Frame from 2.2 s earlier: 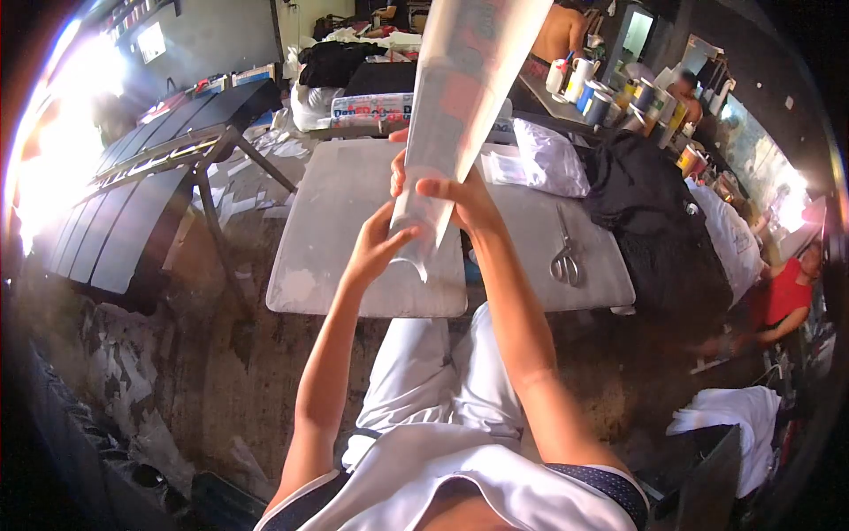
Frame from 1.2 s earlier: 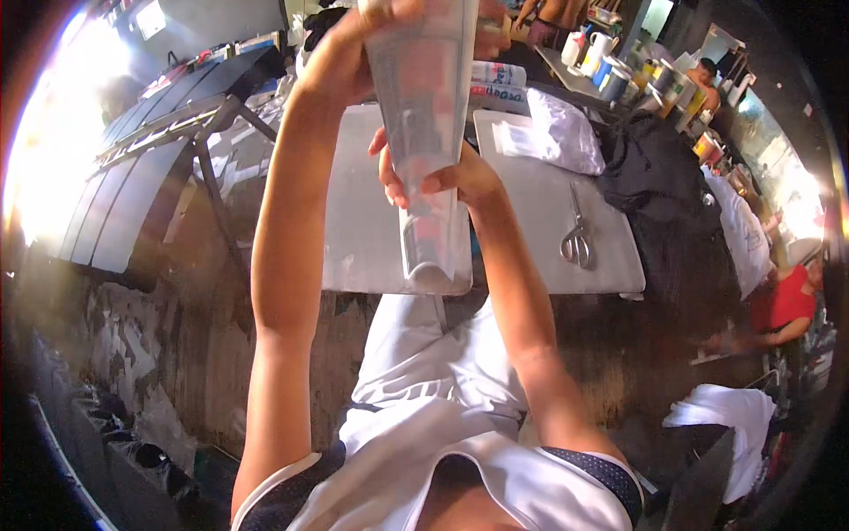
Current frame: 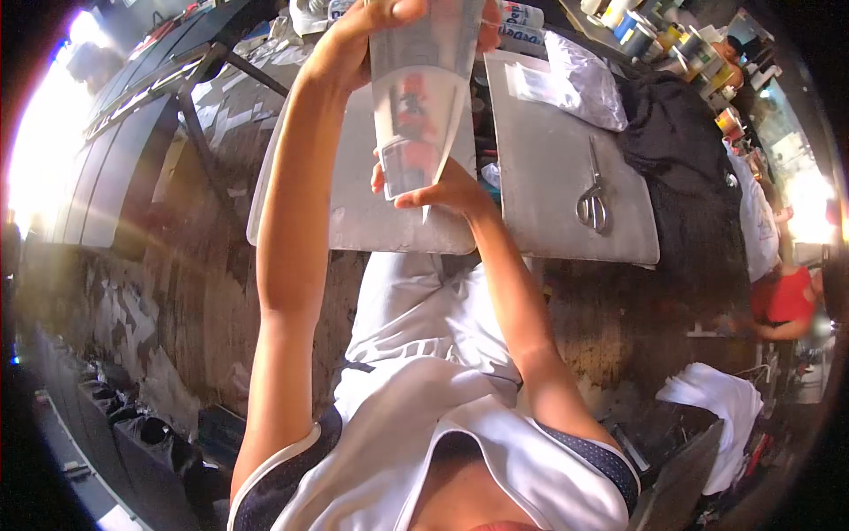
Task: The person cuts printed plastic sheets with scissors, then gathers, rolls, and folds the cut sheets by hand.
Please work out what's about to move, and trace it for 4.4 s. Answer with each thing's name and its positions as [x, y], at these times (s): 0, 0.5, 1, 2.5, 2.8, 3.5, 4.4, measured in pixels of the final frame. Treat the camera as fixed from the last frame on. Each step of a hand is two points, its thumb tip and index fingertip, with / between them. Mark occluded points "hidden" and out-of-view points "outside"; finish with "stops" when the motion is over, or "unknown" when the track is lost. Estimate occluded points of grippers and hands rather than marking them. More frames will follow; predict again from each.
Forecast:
stack of translucent printed plastic strips: [424, 60] [420, 63] [435, 91] hidden [495, 141] [494, 154] [480, 218]
left hand: [383, 5]/[418, 7] outside [365, 70]/[462, 35] outside [445, 108]/[442, 78] [453, 224]/[447, 214] [377, 232]/[361, 231]
right hand: [398, 210]/[379, 152] [403, 224]/[382, 159] [398, 223]/[388, 158] [440, 83]/[460, 56] [523, 74]/[488, 62] [535, 105]/[521, 102] [515, 279]/[510, 279]

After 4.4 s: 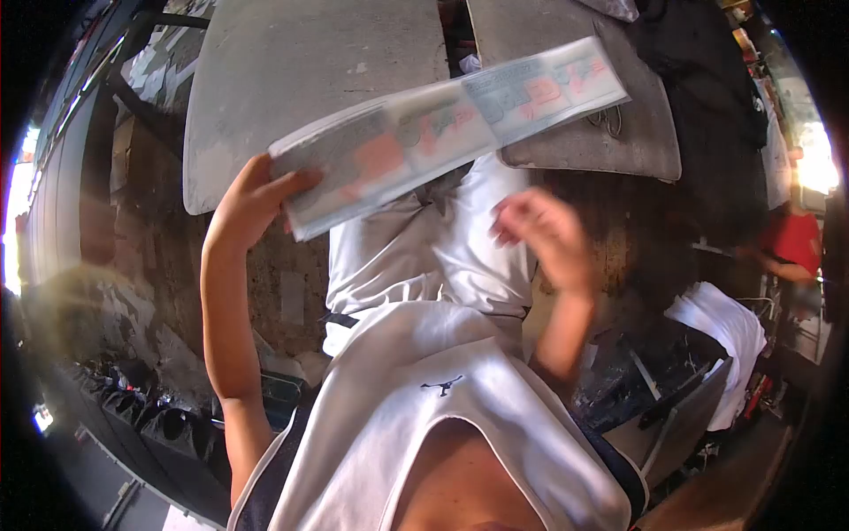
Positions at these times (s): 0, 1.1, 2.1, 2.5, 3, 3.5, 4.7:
stack of translucent printed plastic strips: [458, 126] [471, 217] [480, 94] [465, 82] hidden hidden hidden
left hand: [317, 170]/[303, 169] [316, 254]/[309, 238] [377, 269]/[377, 278] [380, 250]/[379, 259] [283, 91]/[226, 72] [423, 109]/[262, 5] unknown
right hand: [513, 210]/[506, 206] [476, 222]/[476, 202] [487, 54]/outside unknown

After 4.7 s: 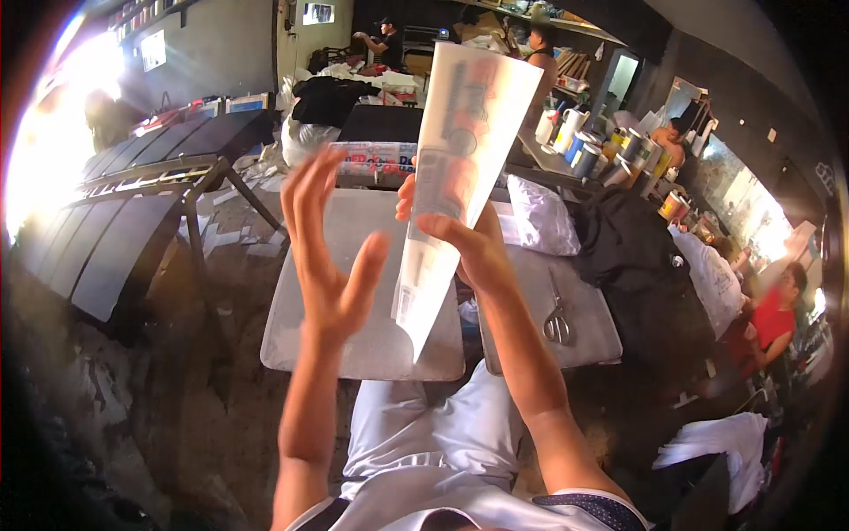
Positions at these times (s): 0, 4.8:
stack of translucent printed plastic strips: [451, 186] [424, 224]
left hand: [411, 245]/[330, 155] [521, 131]/[451, 33]
right hand: [425, 223]/[417, 185] [386, 341]/[390, 315]

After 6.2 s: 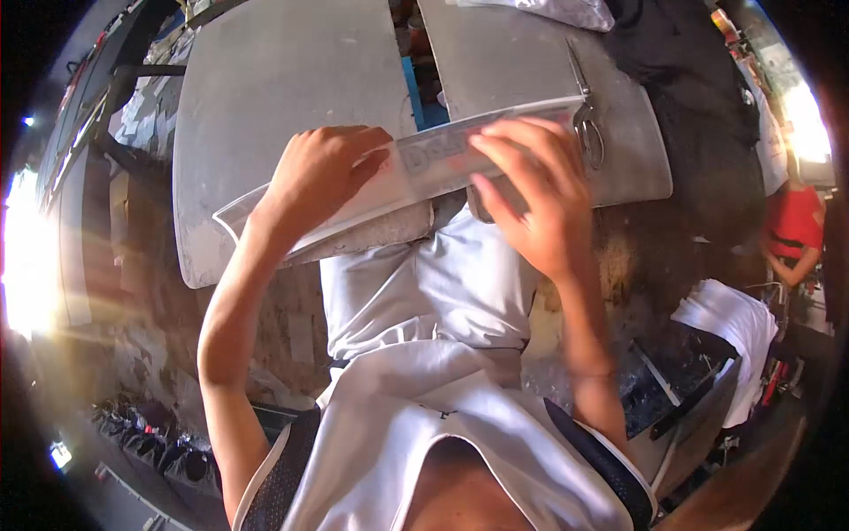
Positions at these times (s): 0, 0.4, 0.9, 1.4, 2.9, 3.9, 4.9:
left hand: [379, 159]/[380, 144] [382, 162]/[385, 145] [383, 161]/[381, 144] [387, 162]/[384, 145] [390, 166]/[387, 150] [388, 165]/[385, 151] [387, 179]/[386, 161]
right hand: [488, 180]/[486, 147] [446, 145]/[439, 129] [444, 142]/[435, 126] [449, 151]/[410, 126] [434, 157]/[421, 135] [429, 148]/[420, 132] [437, 180]/[432, 165]

